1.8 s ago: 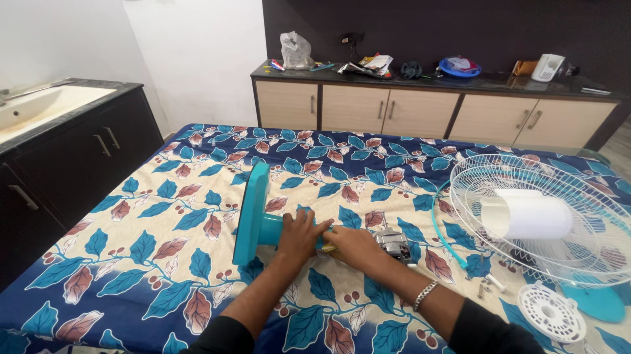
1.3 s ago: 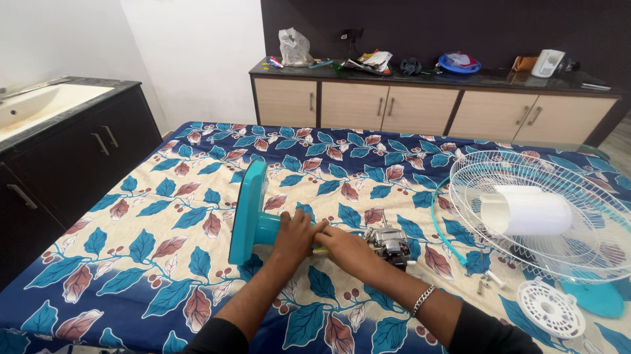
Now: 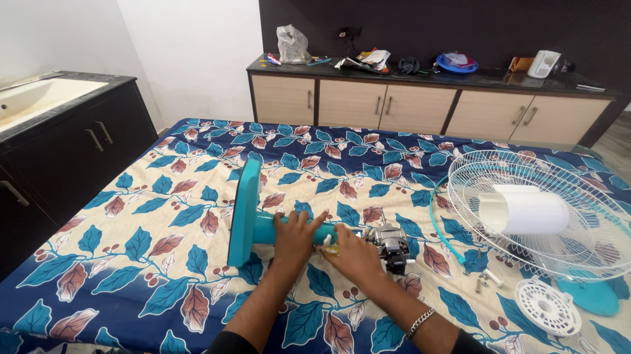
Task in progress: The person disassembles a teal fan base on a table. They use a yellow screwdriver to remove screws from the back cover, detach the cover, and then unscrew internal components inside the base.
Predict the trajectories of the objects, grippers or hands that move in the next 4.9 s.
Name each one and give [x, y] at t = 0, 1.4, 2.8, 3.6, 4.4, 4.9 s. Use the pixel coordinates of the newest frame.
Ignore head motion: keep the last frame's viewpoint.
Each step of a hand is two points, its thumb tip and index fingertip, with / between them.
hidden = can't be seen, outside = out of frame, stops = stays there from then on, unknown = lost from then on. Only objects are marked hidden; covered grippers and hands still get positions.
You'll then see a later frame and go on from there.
teal fan base with black bottom: [258, 219] [259, 218] [260, 221] [291, 186] [317, 171] [301, 177]
yellow screwdriver: [328, 250] [329, 233] [436, 251] [432, 256] stops
small white plastic pin: hidden hidden [326, 239] [400, 257] [492, 285] [492, 286]
left hand: [313, 239]/[326, 211] [315, 236]/[325, 212] [334, 237]/[328, 238] [403, 265]/[409, 246] [334, 208]/[300, 188] [329, 210]/[313, 198]
right hand: [322, 250]/[337, 231] [322, 240]/[334, 232] [428, 254]/[427, 247] [405, 259]/[396, 264] [488, 290]/[491, 282] [450, 261]/[488, 244]

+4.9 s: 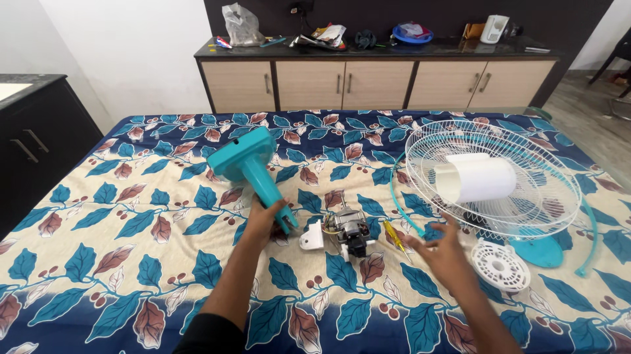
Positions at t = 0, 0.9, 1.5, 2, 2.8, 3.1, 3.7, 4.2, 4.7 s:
teal fan base with black bottom: [252, 169] [221, 206] [215, 208] [205, 215] [221, 226] [226, 234] [217, 249] [253, 258] [341, 232]
metal fan motor with white bracket: [348, 231] [342, 224] [340, 209] [295, 174] [280, 188] [286, 192] [286, 192] [286, 192] [292, 187]
left hand: [285, 200]/[270, 189] [242, 224]/[221, 205] [197, 210]/[170, 193] [186, 212]/[157, 198] [204, 224]/[178, 210] [165, 207]/[179, 214] [185, 170]/[209, 189] [205, 180]/[222, 202] [281, 179]/[283, 198]
right hand: [406, 237]/[442, 215] [339, 235]/[363, 205] [343, 203]/[358, 192] [302, 170]/[304, 153] [293, 189]/[287, 173] [316, 190]/[315, 175] [305, 277]/[304, 266] [306, 305]/[293, 260] [384, 212]/[382, 198]

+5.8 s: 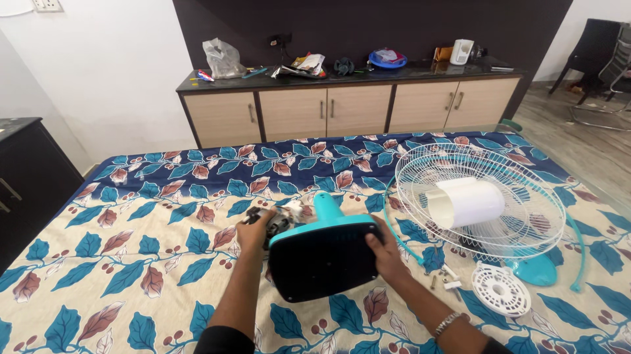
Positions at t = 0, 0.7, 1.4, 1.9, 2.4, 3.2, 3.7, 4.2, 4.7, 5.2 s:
teal fan base with black bottom: [326, 254] [282, 252] [244, 290] [244, 290] [244, 290] [244, 290] [300, 292] [307, 286] [305, 289] [301, 290]
metal fan motor with white bracket: [271, 222] [251, 224] [246, 232] stops
yellow screwdriver: [393, 269] [393, 269] [393, 269] [393, 269] [399, 275] [389, 245] [378, 247] [372, 258] stops
left hand: [273, 210]/[249, 221] [224, 219]/[220, 230] outside unknown
right hand: [367, 234]/[366, 217] [336, 224]/[329, 210] [363, 238]/[368, 233] [381, 249]/[389, 242] [384, 259]/[395, 250] [389, 235]/[391, 232] [367, 246]/[366, 237] [357, 255]/[360, 242] stops

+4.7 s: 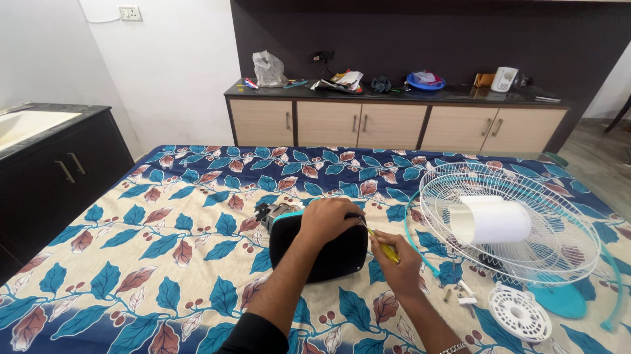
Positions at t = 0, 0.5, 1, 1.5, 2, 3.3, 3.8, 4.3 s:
yellow screwdriver: [385, 249] [381, 247] [371, 239] [364, 232] [377, 230] [369, 229] stops
right hand: [373, 242]/[377, 239] [369, 241]/[375, 235] [359, 243]/[373, 235] [370, 252]/[364, 241] [377, 244]/[374, 230] [385, 246]/[374, 235] [374, 252]/[373, 238] [379, 252]/[375, 240]

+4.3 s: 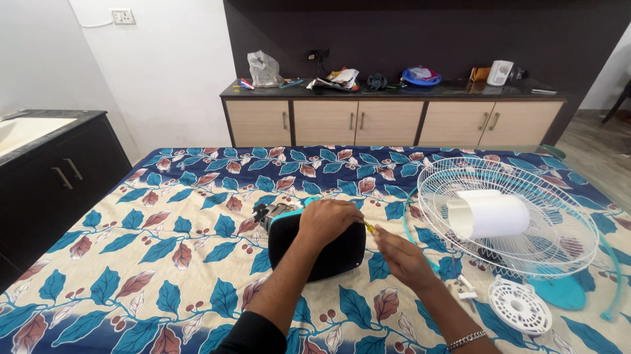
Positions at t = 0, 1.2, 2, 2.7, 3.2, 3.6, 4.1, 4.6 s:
yellow screwdriver: [372, 229] [375, 231] [367, 230] [374, 228] [378, 235] [391, 240] [381, 236] [379, 230]
right hand: [380, 250]/[376, 238] [379, 242]/[383, 230] [376, 247]/[371, 239] [382, 242]/[379, 233] [379, 232]/[388, 220] [384, 240]/[384, 227] [373, 239]/[377, 229] [378, 238]/[380, 220]

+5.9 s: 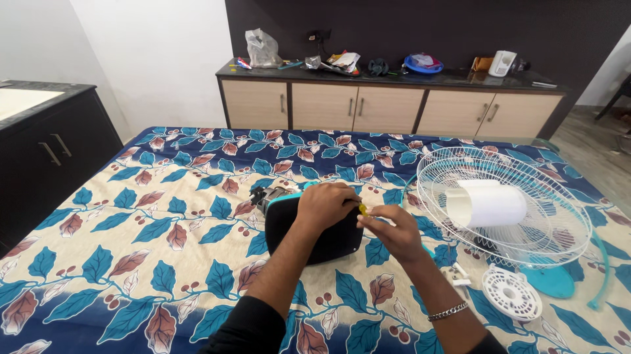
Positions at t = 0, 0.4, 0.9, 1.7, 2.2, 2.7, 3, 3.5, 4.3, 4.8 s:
yellow screwdriver: [363, 209] [364, 210] [365, 208] [371, 212] [370, 210] [372, 211] [371, 212] [376, 211] [392, 225] [376, 217]
right hand: [361, 225]/[362, 216] [367, 228]/[366, 213] [370, 224]/[368, 214] [373, 223]/[375, 215] [373, 224]/[374, 215] [372, 224]/[372, 218] [369, 226]/[372, 220] [374, 225]/[378, 215] [377, 225]/[385, 214] [369, 218]/[369, 210]

